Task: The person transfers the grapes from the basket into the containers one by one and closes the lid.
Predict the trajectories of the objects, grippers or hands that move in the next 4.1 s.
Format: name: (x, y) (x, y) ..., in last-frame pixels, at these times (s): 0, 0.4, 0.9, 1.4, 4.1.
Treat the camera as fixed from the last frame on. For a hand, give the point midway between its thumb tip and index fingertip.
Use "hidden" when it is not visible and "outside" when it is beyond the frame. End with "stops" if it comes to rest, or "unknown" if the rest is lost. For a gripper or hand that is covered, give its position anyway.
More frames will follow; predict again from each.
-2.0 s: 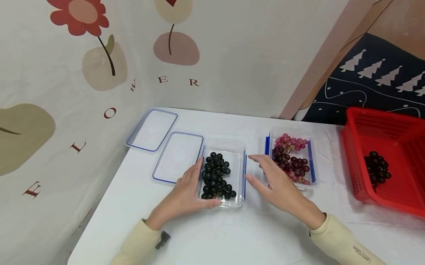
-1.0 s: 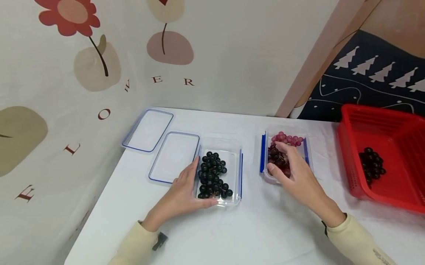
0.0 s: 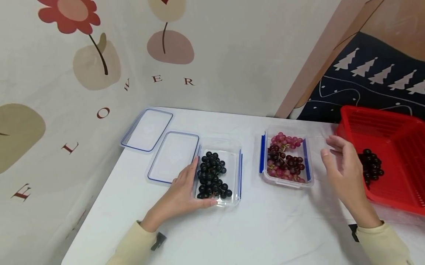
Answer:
bunch of black grapes: (371, 166) (371, 166) hidden hidden (381, 151)
right hand: (322, 144) (335, 142) (350, 139) (362, 138) (395, 147)

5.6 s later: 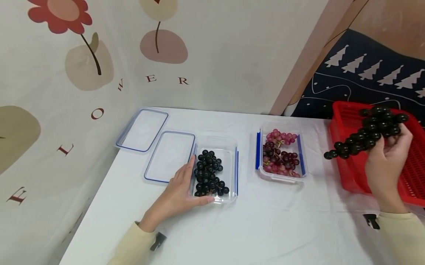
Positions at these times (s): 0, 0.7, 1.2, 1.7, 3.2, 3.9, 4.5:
bunch of black grapes: (371, 132) (307, 141) (282, 145) (261, 147) (222, 156) (218, 161) (217, 164)
right hand: (381, 125) (317, 131) (288, 134) (266, 137) (222, 142) (220, 148) (210, 147)

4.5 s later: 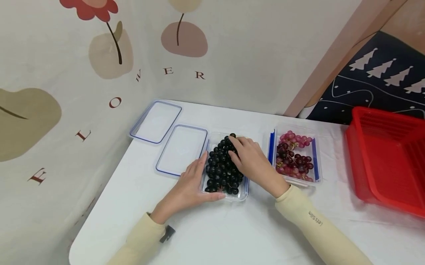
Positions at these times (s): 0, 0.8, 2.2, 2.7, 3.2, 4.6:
right hand: (224, 144) (223, 147) (223, 148) (221, 149) (221, 161) (228, 175)

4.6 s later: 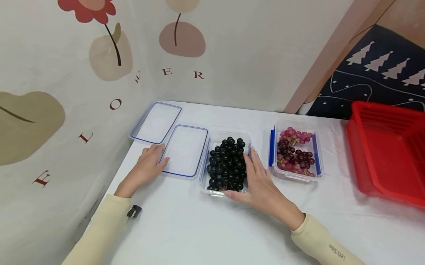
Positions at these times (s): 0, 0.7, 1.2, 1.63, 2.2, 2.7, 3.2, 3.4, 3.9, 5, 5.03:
clear lid with blue rim: (185, 151) (180, 155) (177, 153) (179, 148) (190, 145) (200, 146) (206, 146) (209, 148) (215, 150) (231, 140) (231, 139)
left hand: (161, 152) (156, 152) (152, 146) (154, 144) (166, 142) (175, 143) (180, 142) (183, 143) (190, 144) (198, 134) (198, 134)

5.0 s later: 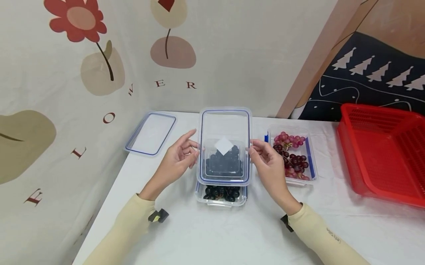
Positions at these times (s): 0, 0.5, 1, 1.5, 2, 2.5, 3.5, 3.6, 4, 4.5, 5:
clear lid with blue rim: (224, 146) (228, 137) (224, 152) (223, 161) (222, 169) stops
left hand: (192, 142) (195, 146) (192, 147) (198, 160) (197, 168) (194, 169) (197, 168) (198, 168) (191, 163) (166, 146) (141, 136)
right hand: (245, 145) (251, 146) (247, 153) (237, 165) (236, 174) (239, 171) (236, 171) (235, 171) (233, 172) (234, 175) (236, 175)

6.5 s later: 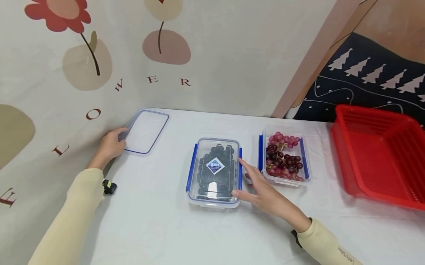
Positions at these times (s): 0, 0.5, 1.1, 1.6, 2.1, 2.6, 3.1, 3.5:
clear lid with blue rim: (145, 132) (143, 135) (145, 142) (148, 144) (156, 139) (173, 135) (187, 136) (197, 139)
left hand: (118, 135) (118, 137) (119, 139) (122, 140) (128, 135) (145, 131) (158, 131) (168, 133)

